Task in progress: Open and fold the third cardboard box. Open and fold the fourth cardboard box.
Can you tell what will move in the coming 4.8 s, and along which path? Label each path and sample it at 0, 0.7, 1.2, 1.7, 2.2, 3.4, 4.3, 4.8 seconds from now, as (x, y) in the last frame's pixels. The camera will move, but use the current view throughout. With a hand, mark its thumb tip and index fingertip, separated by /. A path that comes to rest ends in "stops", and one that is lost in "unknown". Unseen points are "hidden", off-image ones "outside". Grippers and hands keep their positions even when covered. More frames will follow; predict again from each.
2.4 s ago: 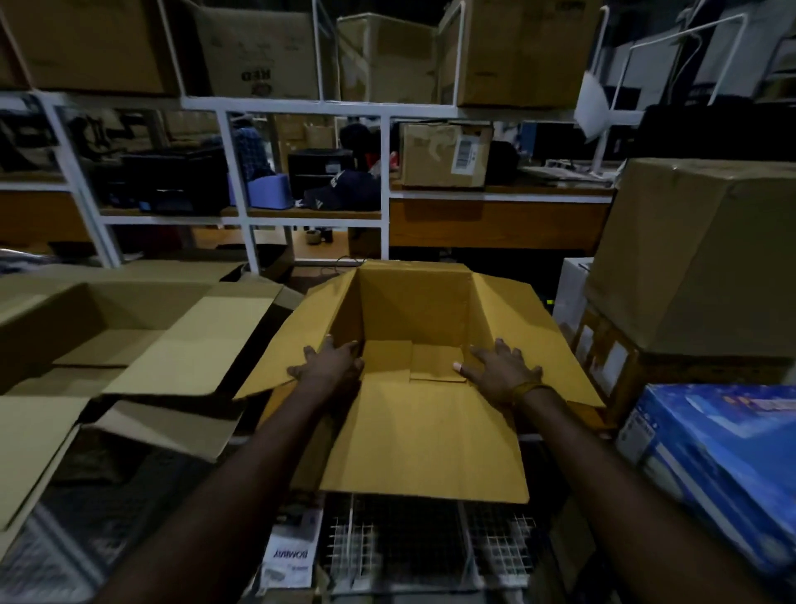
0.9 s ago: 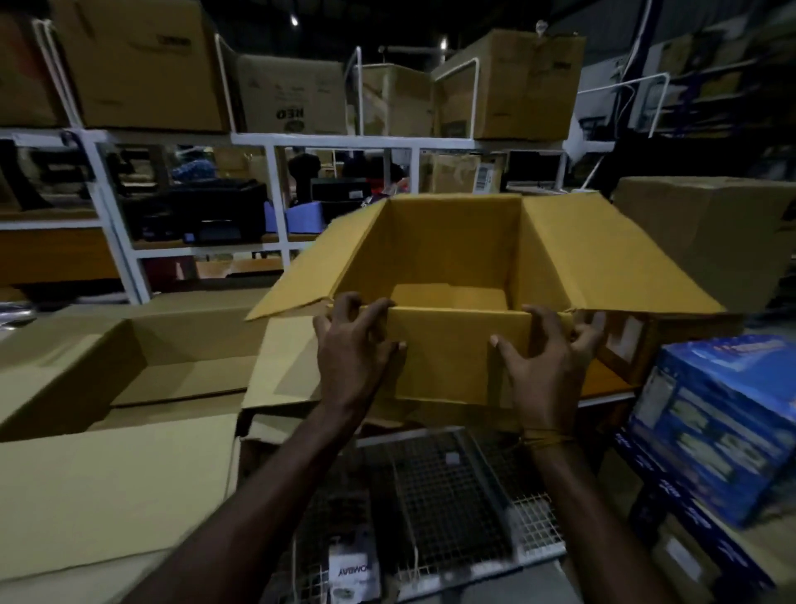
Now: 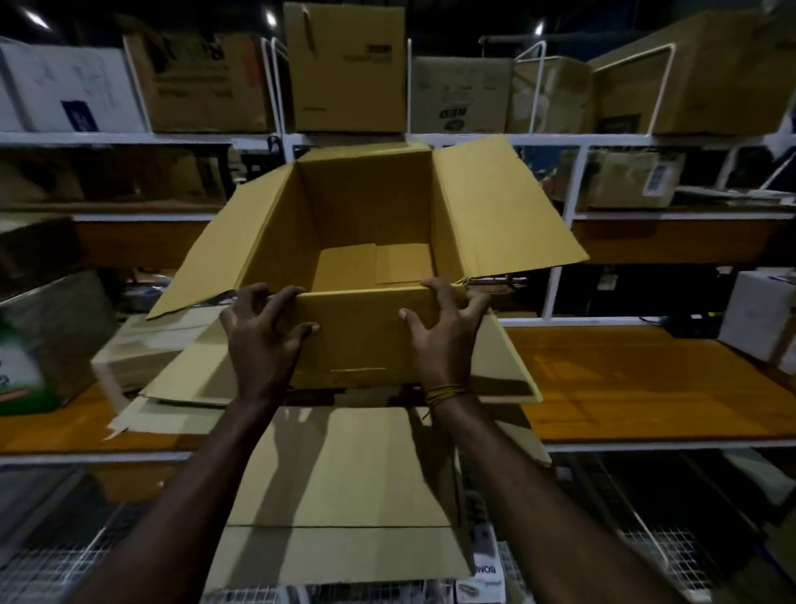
yellow-brown cardboard box: (367, 268) (350, 320) (348, 365) (350, 357) (348, 348) (348, 348) hidden hidden
left hand: (311, 326)/(292, 293) (286, 367)/(276, 333) (293, 407)/(282, 373) (304, 404)/(286, 358) (309, 411)/(286, 364) (673, 451)/(679, 402) outside outside
right hand: (403, 315)/(421, 284) (369, 354)/(389, 327) (370, 398)/(392, 371) (372, 389)/(403, 348) (370, 414)/(403, 363) (702, 451)/(714, 408) outside outside

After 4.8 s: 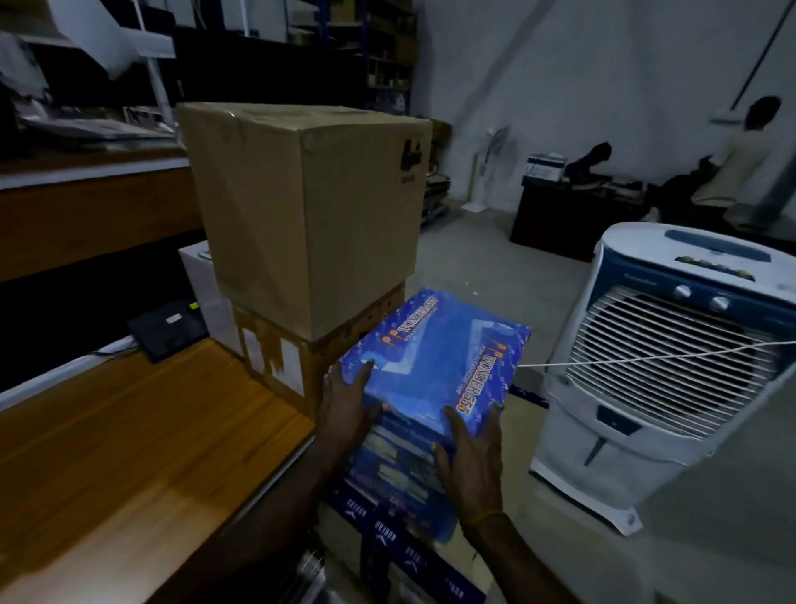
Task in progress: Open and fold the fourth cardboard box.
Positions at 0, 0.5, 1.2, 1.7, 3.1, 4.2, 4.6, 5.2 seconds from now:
blue Wonder 555 tape carton: (429, 399) (431, 406) (437, 488) (442, 487) (443, 521) (472, 400) (485, 396) (451, 582)
left hand: (386, 402)/(366, 361) (393, 417)/(373, 380) outside/(353, 537) (354, 598)/(317, 534) outside (401, 542)/(416, 499) (427, 474)/(431, 446) outside
right hand: (437, 448)/(451, 411) (462, 450)/(475, 425) outside/(538, 587) outside/(578, 600) outside (547, 572)/(555, 524) (549, 505)/(579, 477) outside

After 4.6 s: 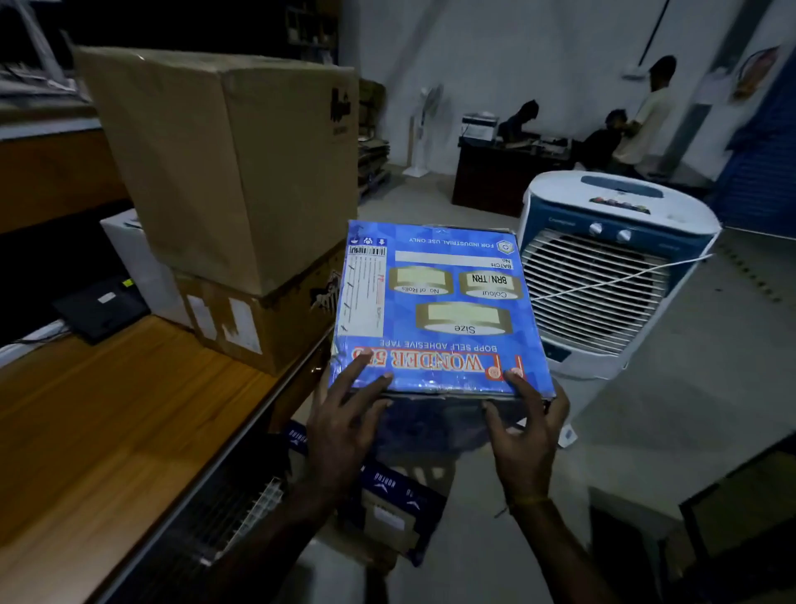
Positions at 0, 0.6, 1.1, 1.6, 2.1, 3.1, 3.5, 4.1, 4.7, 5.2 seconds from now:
blue Wonder 555 tape carton: (433, 334) outside outside outside outside outside outside outside outside outside
left hand: (383, 395)/(385, 371) outside/(326, 556) unknown
right hand: (490, 406)/(511, 377) (540, 549)/(563, 489) outside/(156, 585) outside outside outside outside outside outside outside

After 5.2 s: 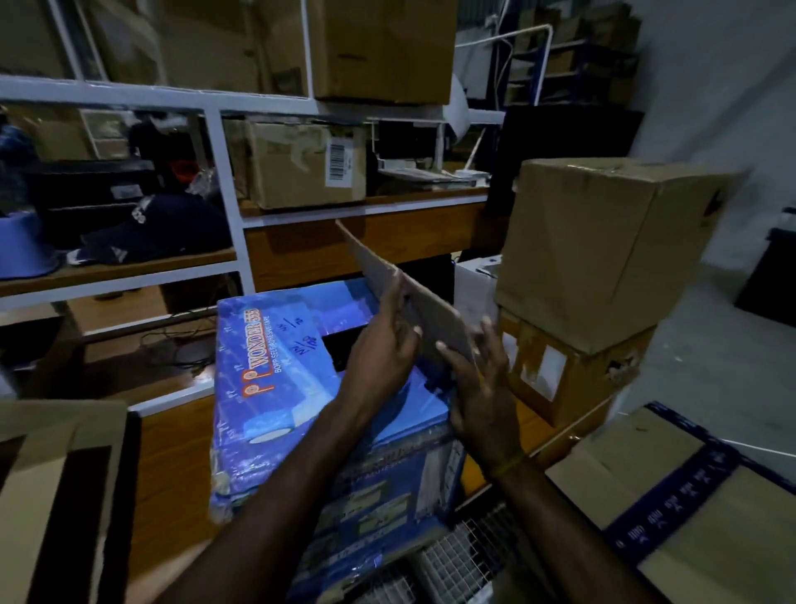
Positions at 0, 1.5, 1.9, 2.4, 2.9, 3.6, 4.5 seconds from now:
blue Wonder 555 tape carton: (342, 423) (392, 411) (368, 412) (355, 421) (331, 425) (367, 503) (345, 466)
left hand: (418, 332)/(407, 277) (289, 433)/(290, 383) (235, 478)/(207, 426) (229, 470)/(239, 428) (260, 411)/(250, 352) (303, 517)/(326, 468) (316, 528)/(322, 450)
right hand: (456, 376)/(451, 336) (319, 426)/(307, 346) (245, 455)/(188, 409) (254, 445)/(241, 403) (282, 396)/(277, 332) (379, 464)/(385, 465) (381, 495)/(355, 439)

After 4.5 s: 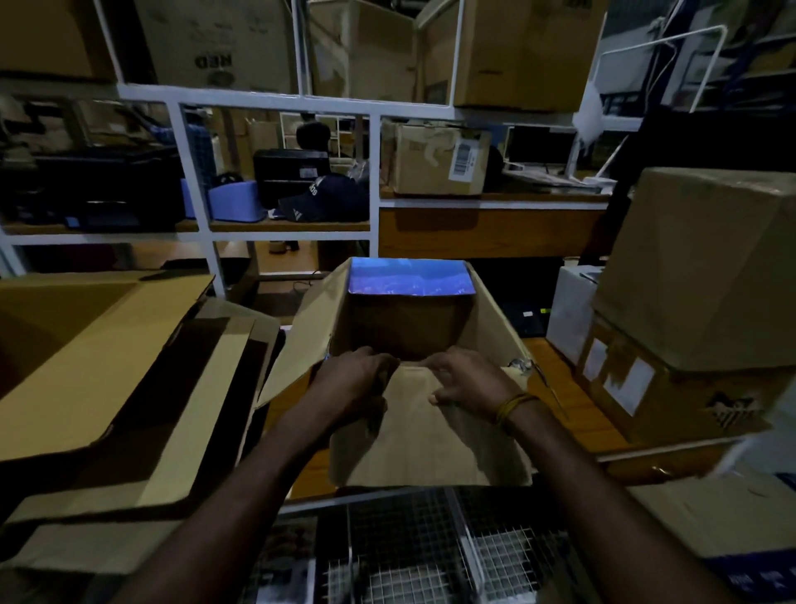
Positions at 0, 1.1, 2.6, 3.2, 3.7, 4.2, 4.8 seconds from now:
blue Wonder 555 tape carton: (410, 371) (398, 379) (419, 363) (407, 385) (413, 383) (422, 390) (421, 400)
left hand: (382, 401)/(397, 356) (386, 355)/(396, 325) (380, 301)/(375, 264) (376, 312)/(370, 274) (377, 358)/(358, 325) (407, 415)/(373, 404) (381, 419)/(370, 387)
right hand: (430, 398)/(422, 358) (414, 353)/(418, 320) (446, 294)/(449, 264) (459, 328)/(478, 289) (468, 350)/(497, 324) (465, 420)/(505, 387) (466, 419)/(499, 401)

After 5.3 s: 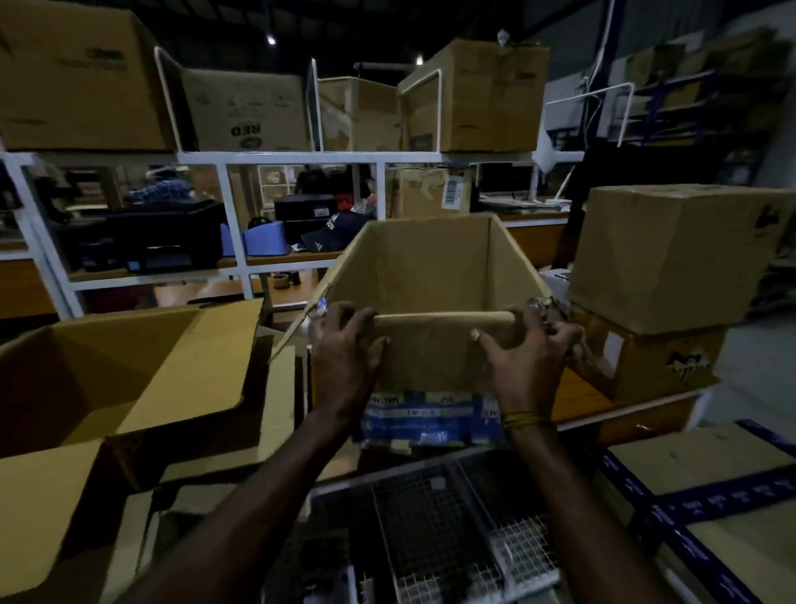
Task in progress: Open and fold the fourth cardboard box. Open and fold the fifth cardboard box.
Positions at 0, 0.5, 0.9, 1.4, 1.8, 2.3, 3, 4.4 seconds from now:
blue Wonder 555 tape carton: (429, 326) (247, 200) outside outside outside outside outside (191, 350)
left hand: (377, 338)/(366, 310) (106, 271)/(82, 225) outside outside outside outside outside (467, 429)/(469, 383)
right hand: (471, 332)/(504, 310) (243, 264)/(289, 217) outside outside outside outside outside/(63, 386) (482, 432)/(494, 393)

